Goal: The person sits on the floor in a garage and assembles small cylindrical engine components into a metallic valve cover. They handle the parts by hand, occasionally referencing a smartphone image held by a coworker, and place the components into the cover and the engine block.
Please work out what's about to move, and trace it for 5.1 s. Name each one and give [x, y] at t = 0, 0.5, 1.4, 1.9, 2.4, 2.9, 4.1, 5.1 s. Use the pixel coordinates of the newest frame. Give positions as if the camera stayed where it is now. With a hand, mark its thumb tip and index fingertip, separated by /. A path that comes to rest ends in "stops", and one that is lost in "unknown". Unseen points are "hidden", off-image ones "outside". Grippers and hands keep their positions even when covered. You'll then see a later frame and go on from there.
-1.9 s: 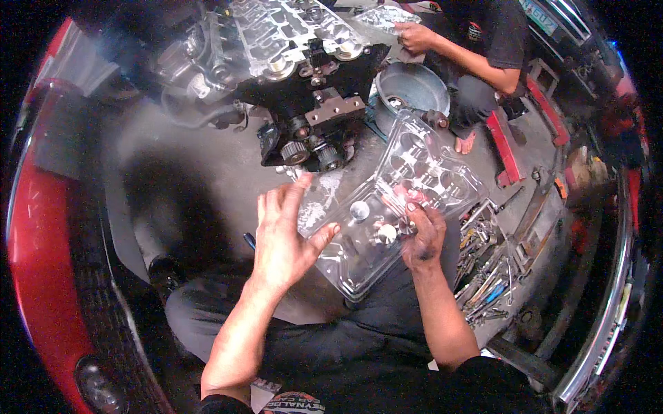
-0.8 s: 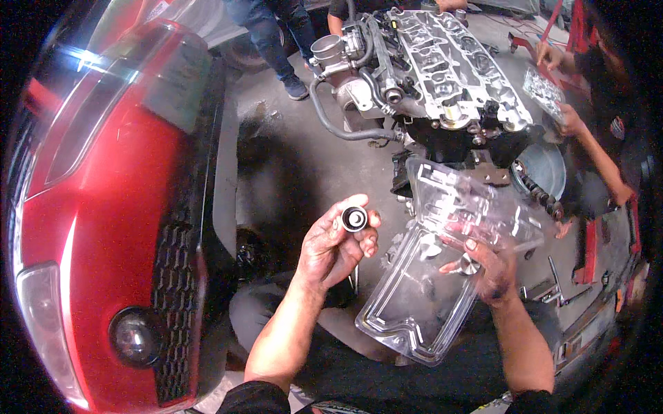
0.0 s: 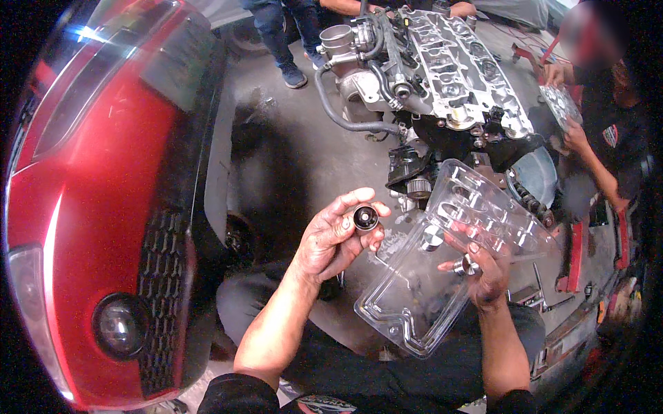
clear plastic clamshell tray: [452, 248] [454, 242] [454, 237] [451, 235] [439, 229] stops
dark metal valve lifter: [365, 218] [375, 213] [369, 215] [366, 217] [355, 196] [238, 82] [245, 98] [247, 99]
left hand: [349, 220]/[368, 191] [355, 214]/[375, 209] [352, 219]/[367, 192] [350, 221]/[362, 196] [363, 212]/[346, 193] [218, 82]/[241, 83] [228, 103]/[241, 83] [226, 102]/[246, 95]
right hand: [476, 248]/[466, 224] [477, 244]/[467, 224] [480, 241]/[471, 222] [477, 239]/[470, 221] [473, 234]/[465, 218] stops

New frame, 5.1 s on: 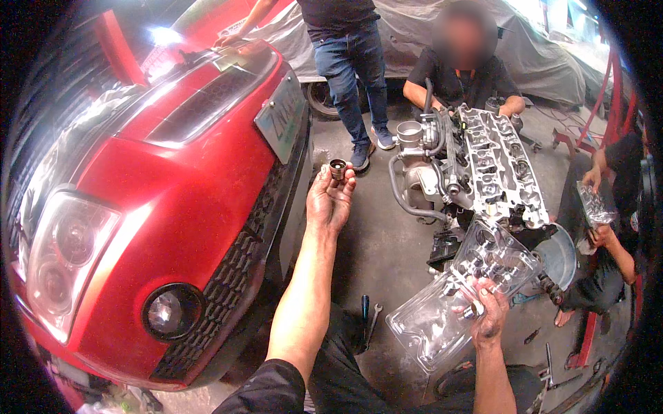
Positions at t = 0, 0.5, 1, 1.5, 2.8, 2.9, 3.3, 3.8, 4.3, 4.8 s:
clear plastic clamshell tray: [462, 290] [456, 284] [459, 288] [453, 293] [449, 290] [450, 290] [456, 293] [436, 288] [463, 288] [464, 286]
dark metal valve lifter: [338, 169] [333, 172] [333, 173] [333, 175] [367, 192] [371, 188] hidden hidden hidden hidden
left hand: [321, 166]/[337, 165] [322, 169]/[334, 173] [322, 171]/[333, 169] [305, 171]/[318, 172] [344, 182]/[355, 185] [345, 179]/[357, 182] [353, 171]/[361, 174] [314, 165]/[329, 169] [442, 291]/[443, 267] [452, 279]/[443, 265]
right hand: [485, 292]/[482, 281] [480, 289]/[475, 278] [482, 292]/[479, 280] [473, 292]/[471, 279] [474, 290]/[469, 277] [476, 290]/[471, 277] [478, 289]/[469, 280] [455, 287]/[449, 274] [482, 290]/[478, 276] [485, 291]/[482, 275]

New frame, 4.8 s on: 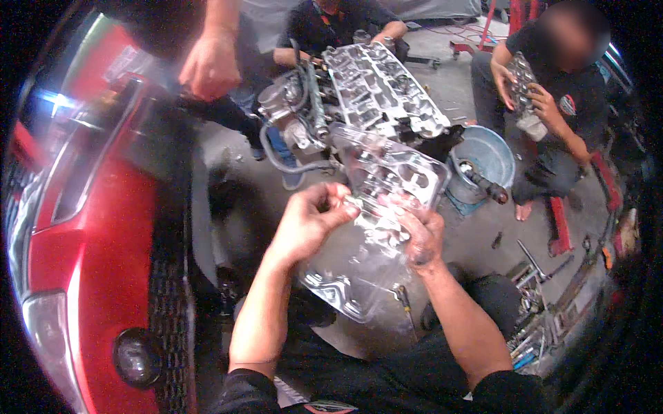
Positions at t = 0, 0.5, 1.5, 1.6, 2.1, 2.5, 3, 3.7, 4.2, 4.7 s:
clear plastic clamshell tray: [375, 215] [373, 220] [376, 212] [376, 211] [368, 217] [364, 216] [357, 214] [353, 194] [367, 208] [368, 211]
shiny silver valve lifter: [352, 205] [280, 188] hidden hidden [355, 216] [352, 218] [346, 210] hidden hidden hidden
shiny silver valve lifter: [397, 238] [395, 239] [390, 236] [389, 235] [316, 193] [286, 187] [369, 235] hidden hidden hidden
left hand: [353, 213]/[343, 202] [278, 205]/[281, 171] [376, 241]/[367, 215] [384, 248]/[375, 222] [293, 189]/[321, 171] [267, 189]/[300, 172] [371, 247]/[369, 221] [501, 169]/[514, 114] [538, 178]/[549, 127] [551, 191]/[563, 138]
right hand: [401, 214]/[393, 199] [398, 216]/[389, 199] [392, 214]/[383, 203] [393, 213]/[384, 203] [391, 209]/[385, 199] [388, 210]/[382, 199] [378, 211]/[371, 200] [383, 215]/[376, 207] [377, 222]/[368, 213] [377, 224]/[369, 216]

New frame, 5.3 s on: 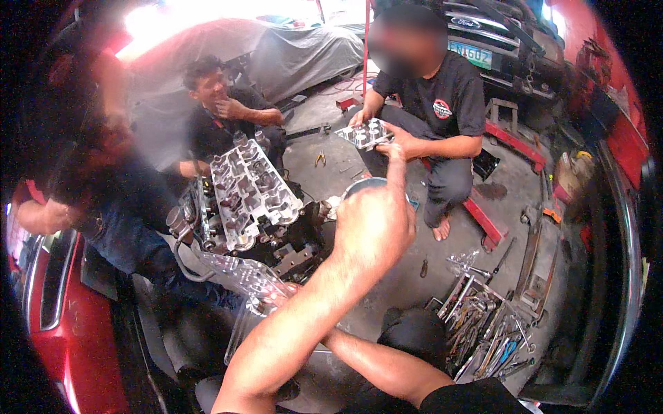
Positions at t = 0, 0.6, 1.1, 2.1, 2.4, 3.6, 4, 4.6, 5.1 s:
clear plastic clamshell tray: [261, 295] [275, 292] [283, 292] [275, 287] [261, 290] [268, 288] [273, 289] [276, 283] [276, 284]
dark metal valve lifter: [116, 209] [116, 209] [116, 209] [116, 209] [116, 209] [116, 209] [116, 209] [241, 322] [244, 319]
shiny silver valve lifter: hidden hidden [280, 308] hidden hidden hidden hidden [257, 318] [256, 318]
left hand: [401, 208]/[391, 154] [357, 366]/[364, 345] [251, 317]/[251, 293] [200, 310]/[203, 309] [201, 311]/[221, 311] [214, 318]/[219, 310] [219, 321]/[223, 311] [231, 331]/[214, 310] [254, 329]/[237, 312]
right hand: [272, 308]/[267, 304] [289, 286]/[283, 278] [297, 286]/[291, 277] [291, 285]/[288, 273] [279, 284]/[276, 275] [290, 276]/[274, 273] [295, 276]/[279, 273] [292, 276]/[275, 274] [290, 276]/[279, 274]

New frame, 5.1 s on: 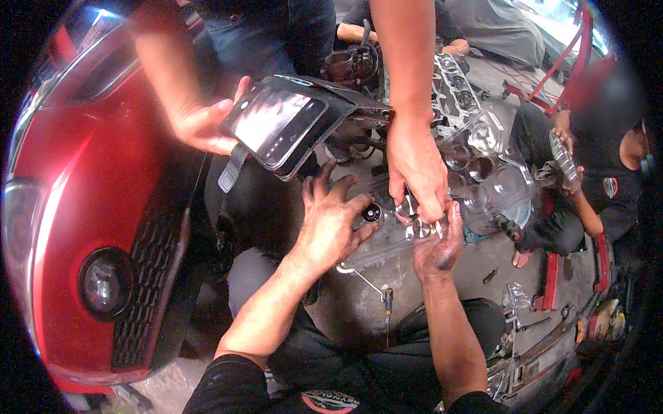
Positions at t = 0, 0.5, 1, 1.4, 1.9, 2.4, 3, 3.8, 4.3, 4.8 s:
clear plastic clamshell tray: [435, 202] [436, 198] [433, 198] [431, 197] [430, 196] [428, 193] [428, 197] [426, 201] [417, 201] [400, 197]
dark metal valve lifter: [371, 212] [350, 201] [345, 198] [341, 199] [333, 205] [328, 216] [356, 217] [353, 218] [328, 216] [289, 189]
shiny silver valve lifter: [405, 210] [397, 202] [389, 209] [390, 215] [388, 216] [381, 226] [371, 240] [368, 243] [352, 247] [336, 251]
shiny silver valve lifter: [423, 229] [422, 224] [421, 222] [408, 227] [398, 226] [386, 225] [386, 225] [382, 234] [345, 244] [341, 237]
left hand: [373, 230]/[368, 199] [362, 222]/[355, 189] [360, 216]/[352, 185] [359, 218]/[349, 190] [357, 228]/[349, 196] [367, 251]/[358, 209] [358, 239]/[353, 224] [357, 238]/[349, 221] [367, 252]/[349, 218] [361, 249]/[342, 214]
right hand: [461, 206]/[442, 194] [464, 203]/[441, 190] [462, 204]/[438, 190] [462, 204]/[440, 187] [459, 203]/[438, 191] [455, 198]/[426, 184] [454, 202]/[431, 189] [452, 202]/[425, 192] [448, 200]/[425, 186] [437, 196]/[409, 192]

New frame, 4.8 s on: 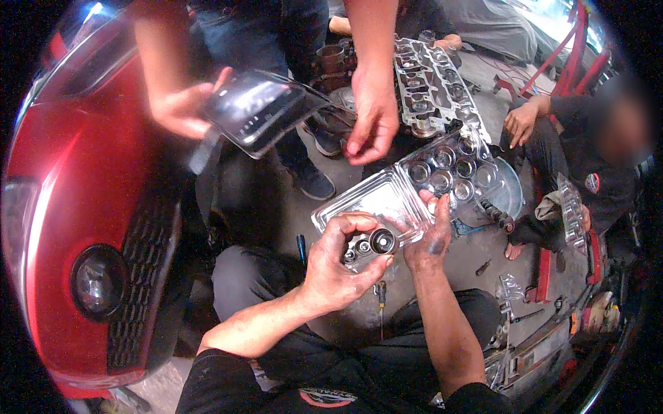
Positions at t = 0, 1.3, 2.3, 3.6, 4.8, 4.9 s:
clear plastic clamshell tray: [412, 199] [421, 181] [408, 189] [411, 192] [415, 198] [414, 197]
dark metal valve lifter: [381, 241] [388, 213] [376, 215] stops
shiny silver valve lifter: [349, 255] hidden [327, 227] [330, 231] stops
shiny silver valve lifter: [364, 246] hidden [348, 219] [353, 230] [361, 232] [361, 232]
left hand: [386, 259]/[369, 225] [382, 232]/[391, 213] [405, 348]/[417, 333] [409, 349]/[413, 338] [409, 353]/[410, 345] [410, 352]/[408, 345]
right hand: [450, 199]/[420, 193] [460, 188]/[428, 180] [452, 189]/[419, 184] [450, 197]/[419, 193] stops

